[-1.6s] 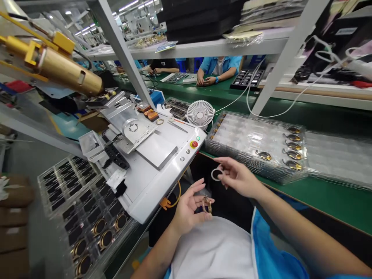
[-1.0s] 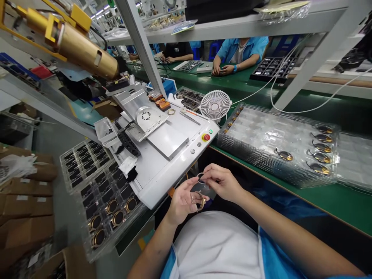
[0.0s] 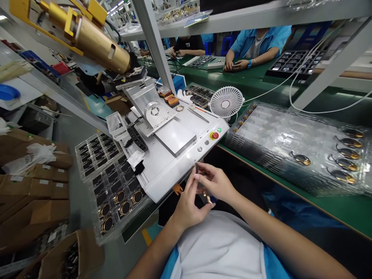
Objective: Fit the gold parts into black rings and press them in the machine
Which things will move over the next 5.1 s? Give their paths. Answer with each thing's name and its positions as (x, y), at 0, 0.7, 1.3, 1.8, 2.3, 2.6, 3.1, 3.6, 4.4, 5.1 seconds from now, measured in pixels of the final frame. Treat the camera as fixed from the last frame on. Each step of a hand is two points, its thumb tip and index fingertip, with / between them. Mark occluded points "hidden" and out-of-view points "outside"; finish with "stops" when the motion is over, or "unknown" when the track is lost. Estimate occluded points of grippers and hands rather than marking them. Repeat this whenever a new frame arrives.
gold watch case ring: (208, 198) (209, 201) (197, 186) (198, 190) (197, 190) (198, 188) (182, 177) (188, 183) (189, 183) hidden
black round watch screen: (196, 168) (207, 172) (199, 186) (198, 189) (197, 189) (199, 188) (182, 177) (188, 183) (189, 183) hidden
left hand: (212, 207)/(199, 175) (214, 212)/(206, 177) (199, 198)/(193, 179) (200, 201)/(192, 181) (199, 200)/(190, 182) (202, 198)/(193, 182) (185, 182)/(179, 171) (196, 190)/(180, 170) (195, 189)/(185, 172) (196, 191)/(193, 178)
right hand: (195, 175)/(193, 166) (204, 177)/(205, 175) (196, 189)/(205, 186) (196, 190)/(205, 183) (192, 190)/(202, 183) (191, 188)/(204, 188) (188, 144)/(196, 147) (189, 164)/(198, 166) (191, 181)/(196, 185) unknown

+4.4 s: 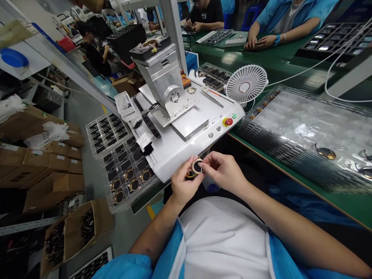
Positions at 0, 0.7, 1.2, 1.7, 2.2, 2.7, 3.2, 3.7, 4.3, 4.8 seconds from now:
gold watch case ring: (149, 43) (149, 43) (149, 43) (149, 43) (149, 43) (156, 51) outside (247, 108) (231, 134) (218, 162)
gold watch case ring: (146, 176) (146, 176) (146, 176) (145, 176) (142, 174) (97, 117) (157, 39) (161, 49) (156, 36) (156, 36)
left hand: (203, 173)/(194, 156) (203, 175)/(201, 162) (186, 179)/(189, 170) (150, 185)/(150, 179) (142, 180)/(141, 182) (103, 121)/(107, 131) (159, 33)/(158, 57) (173, 67)/(170, 56) (187, 147)/(186, 139) (218, 164)/(215, 154)

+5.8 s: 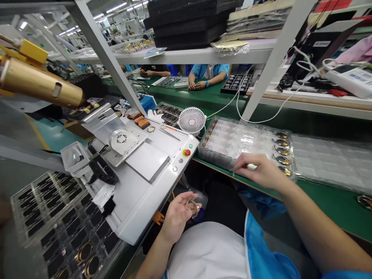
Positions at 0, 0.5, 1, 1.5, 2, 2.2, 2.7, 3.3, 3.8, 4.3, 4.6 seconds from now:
gold watch case ring: (191, 208) (189, 214) (183, 216) (167, 217) (191, 214) (188, 213) (186, 216) (173, 206) (176, 207) stops
black round watch screen: (252, 166) (188, 186) (181, 192) (161, 191) (177, 183) (180, 188) (183, 187) (173, 207) stops
left hand: (191, 212)/(192, 193) (188, 227)/(187, 188) (183, 229)/(181, 191) (165, 228)/(162, 193) (199, 224)/(182, 192) (196, 226)/(182, 196) (193, 225)/(189, 197) (175, 216)/(169, 197) (180, 218)/(170, 200) stops
right hand: (235, 169)/(236, 171) (191, 184)/(188, 178) (187, 192)/(185, 197) (166, 156)/(170, 153) (175, 188)/(175, 184) (177, 190)/(180, 188) (178, 194)/(182, 191) (174, 206)/(184, 203) (173, 209)/(182, 200) (174, 209)/(181, 197) (168, 211)/(180, 205)

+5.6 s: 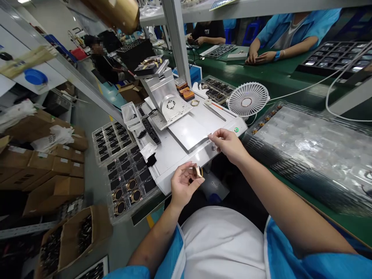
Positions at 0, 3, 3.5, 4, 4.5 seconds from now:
gold watch case ring: (150, 60) (150, 60) (154, 62) (249, 59) (249, 141)
gold watch case ring: (132, 184) (130, 170) (109, 70) (164, 65) (165, 64)
left hand: (203, 179)/(192, 163) (136, 172)/(133, 166) (127, 90)/(118, 71) (168, 56)/(168, 68) (167, 72)/(166, 81)
right hand: (203, 136)/(214, 140) (208, 99)/(209, 88) (168, 80)/(159, 65) (239, 84)/(245, 68) (248, 142)/(247, 137)

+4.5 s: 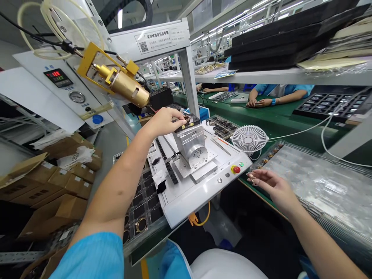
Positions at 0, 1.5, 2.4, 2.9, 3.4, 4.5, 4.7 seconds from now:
gold watch case ring: (251, 177) (211, 214) (222, 224) (225, 229) (249, 243) (209, 230) (219, 233)
black round watch screen: hidden hidden outside outside (249, 210) (206, 202) (213, 200)
left hand: (185, 122)/(184, 126) (219, 216)/(218, 210) (225, 228)/(221, 214) (228, 234)/(223, 220) (255, 268)/(247, 217) (214, 243)/(206, 206) (225, 244)/(212, 205)
right hand: (253, 177)/(252, 172) (239, 182)/(239, 165) outside outside (248, 212)/(242, 197) (216, 169)/(224, 171) (213, 201)/(214, 197)

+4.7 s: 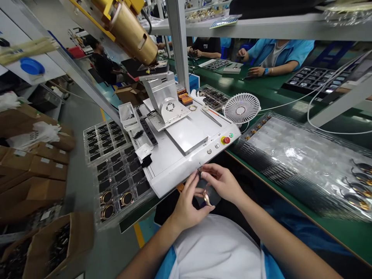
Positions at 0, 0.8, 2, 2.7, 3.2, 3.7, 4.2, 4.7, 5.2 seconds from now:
gold watch case ring: (206, 198) (210, 201) (205, 193) (204, 193) (202, 190) (192, 182) (195, 181) (194, 182) (197, 182)
black round watch screen: (202, 170) (216, 177) (206, 192) (204, 192) (202, 189) (192, 181) (195, 180) (194, 182) (197, 182)
left hand: (212, 207)/(200, 175) (211, 206)/(216, 189) (206, 205)/(199, 184) (205, 204)/(196, 183) (205, 199)/(196, 182) (193, 188)/(186, 172) (201, 189)/(187, 168) (199, 189)/(190, 170) (203, 191)/(194, 173)
right hand: (202, 171)/(202, 168) (212, 183)/(213, 180) (203, 195)/(213, 188) (199, 194)/(209, 188) (197, 190)/(208, 190) (204, 131)/(212, 136) (198, 175)/(205, 180) (197, 180)/(202, 186) (199, 179)/(203, 181)

